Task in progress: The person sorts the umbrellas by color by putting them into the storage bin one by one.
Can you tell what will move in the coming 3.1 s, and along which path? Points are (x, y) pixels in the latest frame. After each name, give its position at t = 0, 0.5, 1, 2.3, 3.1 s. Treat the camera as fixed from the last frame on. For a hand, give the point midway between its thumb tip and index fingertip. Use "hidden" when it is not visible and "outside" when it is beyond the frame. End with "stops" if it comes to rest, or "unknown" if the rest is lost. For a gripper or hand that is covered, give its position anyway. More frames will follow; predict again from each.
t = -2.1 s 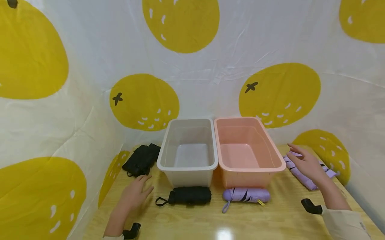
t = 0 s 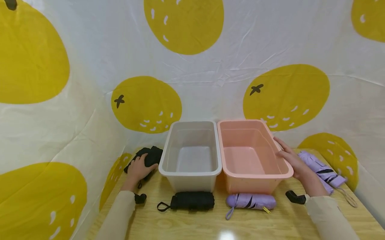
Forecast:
black folded umbrella: (151, 159) (151, 158) (151, 158) (150, 129) (180, 125)
left hand: (150, 160) (151, 160) (150, 161) (146, 131) (176, 124)

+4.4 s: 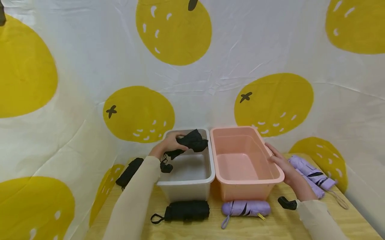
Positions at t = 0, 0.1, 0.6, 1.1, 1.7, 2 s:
black folded umbrella: hidden (188, 145) (191, 149) (191, 152) (191, 158) (189, 158)

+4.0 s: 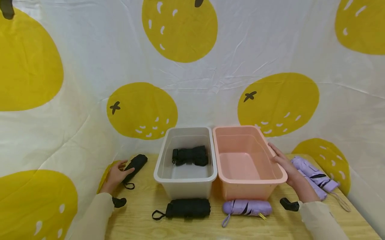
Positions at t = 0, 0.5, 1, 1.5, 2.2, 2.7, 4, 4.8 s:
black folded umbrella: (134, 168) (133, 168) (134, 167) (134, 162) (137, 138) (157, 129) (185, 137) (190, 141)
left hand: (128, 165) (131, 168) (133, 168) (132, 164) (136, 140) (157, 131) (187, 138) (192, 143)

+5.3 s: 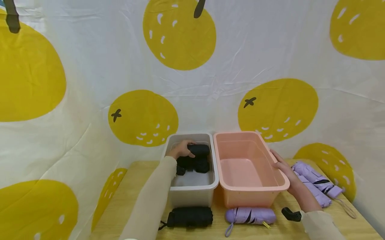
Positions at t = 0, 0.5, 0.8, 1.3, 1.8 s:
left hand: (195, 152) (195, 154) (194, 154) (196, 150) (191, 135)

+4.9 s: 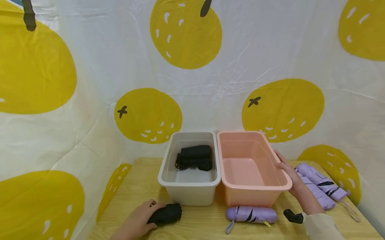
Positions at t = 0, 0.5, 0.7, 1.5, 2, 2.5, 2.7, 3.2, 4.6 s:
black folded umbrella: (161, 215) (150, 210) (150, 201) (150, 189) (150, 189) (141, 179) (136, 171) (141, 146) (195, 148)
left hand: (161, 219) (149, 213) (149, 204) (154, 188) (155, 189) (144, 179) (139, 171) (143, 146) (197, 148)

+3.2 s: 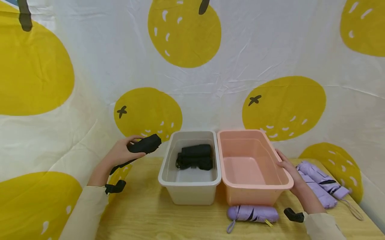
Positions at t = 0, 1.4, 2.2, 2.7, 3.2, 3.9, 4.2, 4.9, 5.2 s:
black folded umbrella: (141, 147) (196, 147) (195, 154) (197, 157) (197, 161) (196, 163) (196, 169) stops
left hand: (143, 147) (198, 148) (198, 157) (200, 159) (199, 161) (199, 164) (198, 164) (203, 155) unknown

